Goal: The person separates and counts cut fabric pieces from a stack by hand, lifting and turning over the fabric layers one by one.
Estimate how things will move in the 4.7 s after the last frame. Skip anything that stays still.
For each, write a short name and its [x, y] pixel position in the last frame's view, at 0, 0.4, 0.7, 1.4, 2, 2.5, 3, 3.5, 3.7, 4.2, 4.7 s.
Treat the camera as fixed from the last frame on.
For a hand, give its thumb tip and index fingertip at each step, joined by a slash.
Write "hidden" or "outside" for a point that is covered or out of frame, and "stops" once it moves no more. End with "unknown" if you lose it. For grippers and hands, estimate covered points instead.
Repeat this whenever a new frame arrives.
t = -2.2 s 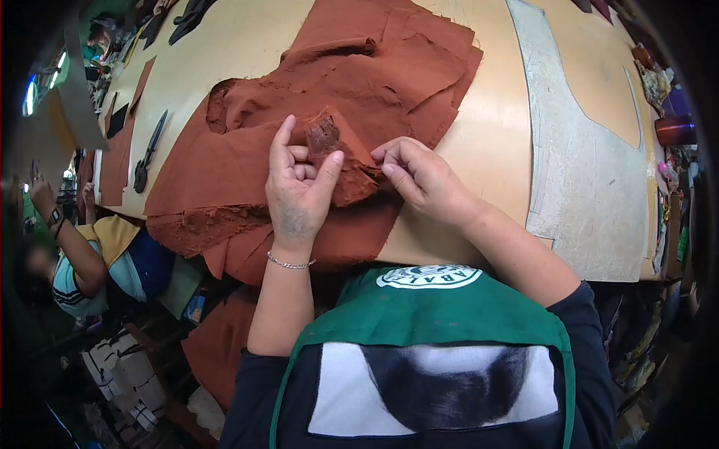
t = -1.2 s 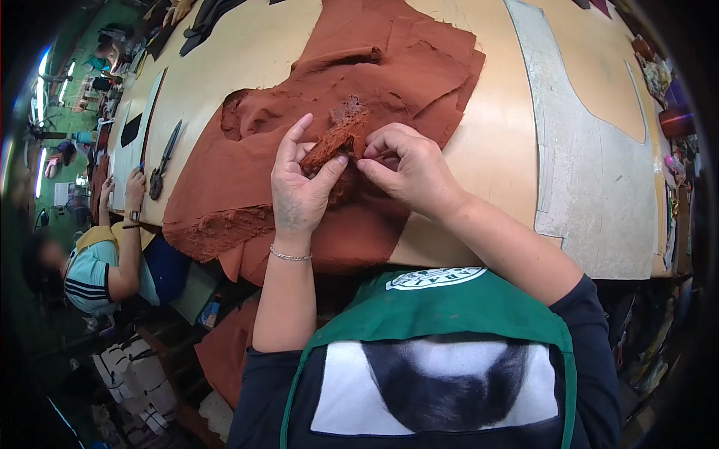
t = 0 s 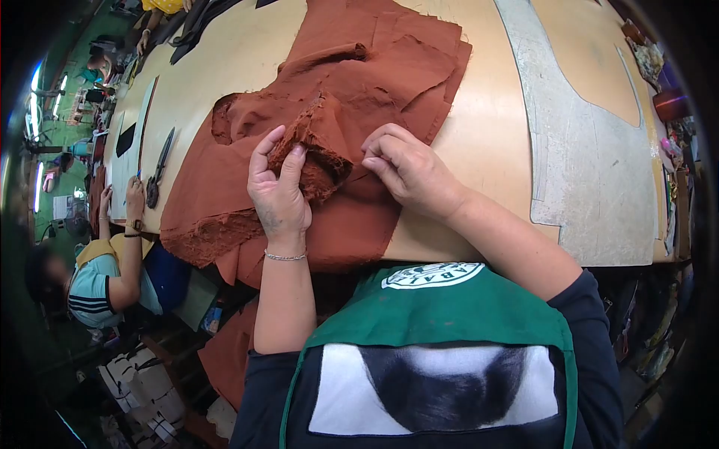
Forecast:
stack of rust-red cut fabric: [315, 146] [315, 146] [311, 141] [314, 154] [340, 151] [345, 151] [346, 148] [348, 150] [350, 149] [344, 153] [328, 156]
left hand: [298, 147]/[283, 127] [300, 149]/[285, 127] [330, 155]/[292, 120] [329, 156]/[302, 122] [359, 168]/[323, 126] [359, 165]/[317, 128] [358, 165]/[317, 128] [352, 164]/[318, 129] [354, 163]/[316, 130] [371, 138]/[313, 108] [331, 169]/[306, 111]
right hand: [368, 165]/[374, 156] [354, 174]/[365, 150] [347, 176]/[340, 143] [348, 177]/[350, 156] [360, 137]/[367, 137] [363, 130]/[365, 134] [364, 140]/[365, 139] [375, 132]/[377, 133] [382, 129]/[385, 130] [370, 143]/[376, 122] [367, 151]/[368, 144]

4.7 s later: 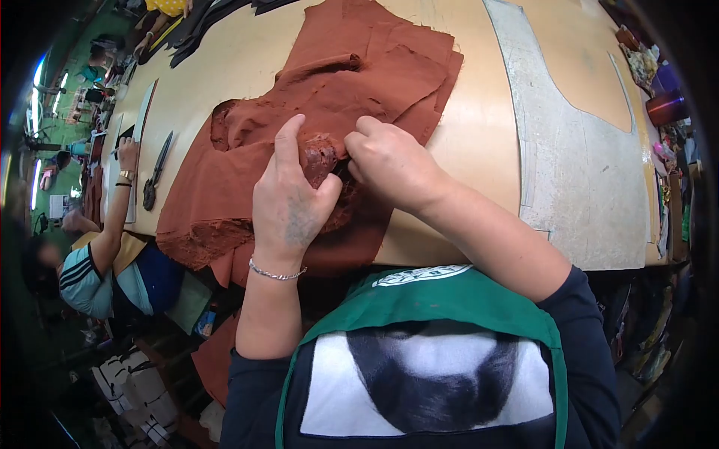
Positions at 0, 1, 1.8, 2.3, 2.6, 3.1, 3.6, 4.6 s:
stack of rust-red cut fabric: [320, 163] [298, 162] [221, 202] [264, 195] [261, 199] [196, 203] [171, 202] [170, 222]
rust-red fabric piece: hidden hidden [305, 172] [293, 174] [297, 168] [293, 163] [295, 181] [268, 180]
left hand: [323, 175]/[301, 119] [311, 174]/[271, 132] [177, 218]/[170, 179] [287, 193]/[262, 180] [253, 201]/[249, 203] [118, 212]/[112, 225] [73, 189]/[69, 181] [120, 199]/[124, 183]
right hand: [358, 158]/[359, 152] [328, 154]/[327, 145] [347, 139]/[355, 138] [298, 190]/[296, 174] [324, 163]/[323, 152] [342, 124]/[358, 119] [383, 130]/[400, 129] [311, 132]/[323, 103]

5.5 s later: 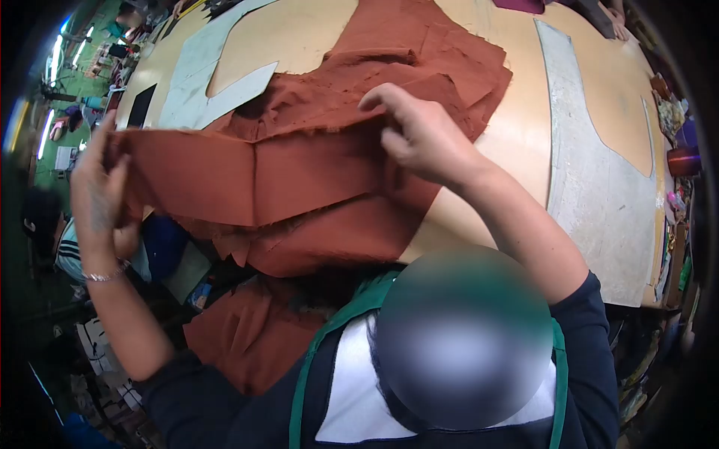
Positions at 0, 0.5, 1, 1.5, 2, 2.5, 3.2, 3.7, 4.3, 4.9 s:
stack of rust-red cut fabric: [208, 177] [179, 173] [172, 148] [174, 145] [182, 149] [173, 133] [150, 201] [287, 196] [386, 194] [399, 198]
rust-red fabric piece: [326, 168] [310, 182] [313, 187] [270, 191] [272, 197] [281, 205] [287, 201] [424, 118] stops
left hand: [118, 159]/[113, 109] [83, 140]/[82, 112] [70, 106]/[67, 80] [71, 117]/[65, 86] [66, 129]/[55, 116] [78, 80]/[71, 66] [81, 195]/[91, 138] [367, 175]/[346, 149] [407, 204]/[390, 189] [398, 173]/[389, 176]
right hand: [388, 129]/[374, 109] [409, 135]/[403, 135] [441, 143]/[435, 144] [324, 123]/[310, 103] [270, 114]/[254, 96] [274, 136]/[273, 134] [277, 94]/[279, 84] [372, 212]/[381, 165] [419, 213]/[418, 199] [431, 231]/[429, 212]

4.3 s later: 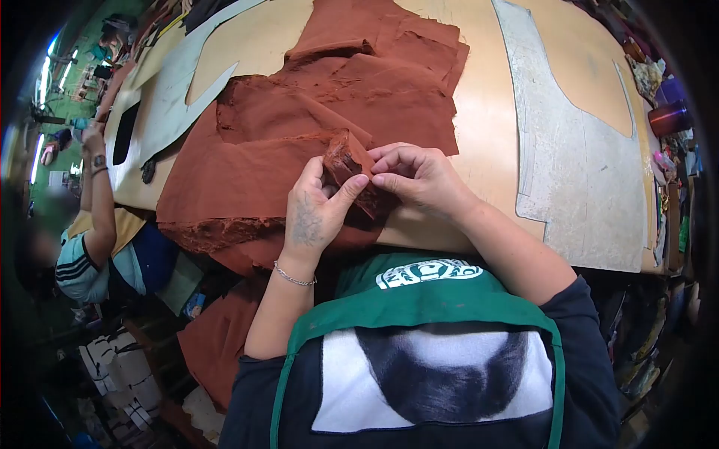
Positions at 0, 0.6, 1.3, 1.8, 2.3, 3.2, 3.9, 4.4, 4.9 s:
stack of rust-red cut fabric: [343, 168] [358, 173] [363, 170] [367, 170] [367, 171] [346, 165] [331, 173] [318, 181] [179, 195]
rust-red fabric piece: hidden hidden hidden hidden hidden hidden [375, 158] [332, 164] [289, 171]
left hand: [363, 175]/[349, 165] [352, 148]/[347, 154] [359, 147]/[349, 154] [369, 153]/[348, 157] [365, 155]/[350, 154] [377, 180]/[344, 149] [327, 194]/[315, 158] [333, 194]/[314, 150] [83, 216]/[76, 190]
right hand: [376, 183]/[376, 171] [395, 203]/[391, 185] [391, 177]/[393, 175] [395, 178]/[394, 175] [400, 168]/[398, 170] [377, 181]/[378, 185] [400, 164]/[409, 149] [337, 160]/[342, 151] [347, 121]/[354, 110]

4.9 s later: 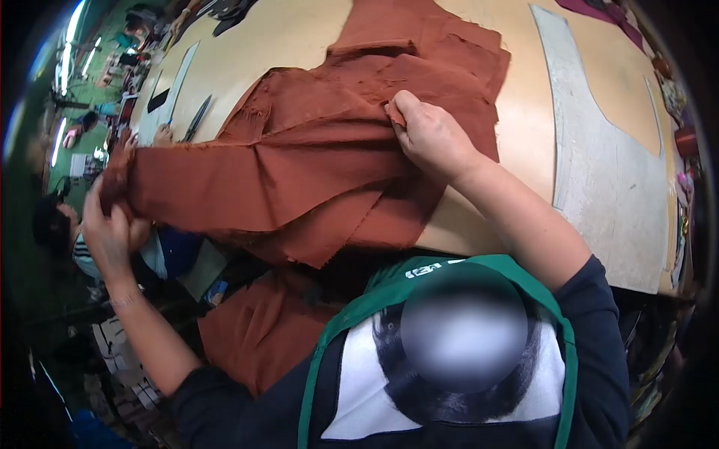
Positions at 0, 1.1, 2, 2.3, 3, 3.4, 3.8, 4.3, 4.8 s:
stack of rust-red cut fabric: [213, 185] [182, 152] [377, 161] [379, 158] [371, 162] [332, 163] [218, 183] [200, 139] [308, 166]
rust-red fabric piece: [331, 168] [353, 163] [451, 105] [451, 105] [451, 105] [451, 105] [451, 105] [451, 105] hidden
rust-red fabric piece: hidden hidden hidden hidden [424, 151] [397, 147] [351, 175] [352, 168] [431, 100]
left hand: [109, 203]/[102, 177] [78, 137]/[72, 126] [391, 173]/[370, 142] [395, 173]/[371, 144] [359, 178]/[350, 149] [318, 179]/[317, 155] [108, 176]/[97, 169] [101, 107]/[89, 105] [313, 164]/[301, 145]
right hand: [394, 122]/[402, 112] [489, 96]/[506, 106] [398, 190]/[425, 187] [411, 201]/[426, 181] [456, 166]/[459, 161] [419, 156]/[427, 144] [426, 111]/[438, 116] [494, 136]/[512, 150] [364, 130]/[390, 120]

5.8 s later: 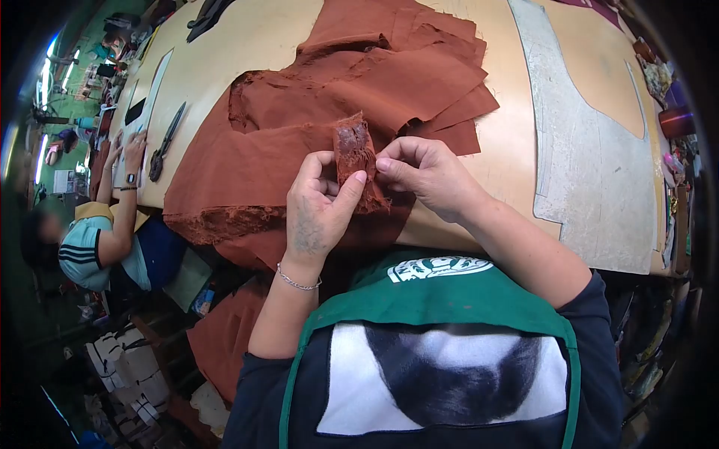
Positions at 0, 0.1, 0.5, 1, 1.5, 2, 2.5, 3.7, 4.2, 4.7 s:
stack of rust-red cut fabric: [355, 163] [355, 164] [353, 162] [336, 160] [337, 162] [338, 163] [350, 163] [336, 157] [185, 179] [165, 180]
rust-red fabric piece: hidden hidden hidden hidden hidden hidden hidden [375, 153] [318, 167] [314, 174]
left hand: [361, 173]/[346, 161] [359, 173]/[346, 161] [353, 171]/[340, 160] [320, 158]/[319, 149] [321, 156]/[321, 150] [318, 159]/[315, 152] [340, 165]/[332, 156] [330, 176]/[324, 151] [107, 171]/[97, 154] [77, 152]/[67, 149]
right hand: [377, 163]/[377, 171] [377, 163]/[378, 170] [378, 167]/[377, 170] [373, 195]/[376, 180] [369, 194]/[375, 183] [395, 189]/[403, 183] [370, 190]/[396, 180] [396, 165]/[394, 142] [391, 151]/[385, 147] [424, 161]/[419, 154]

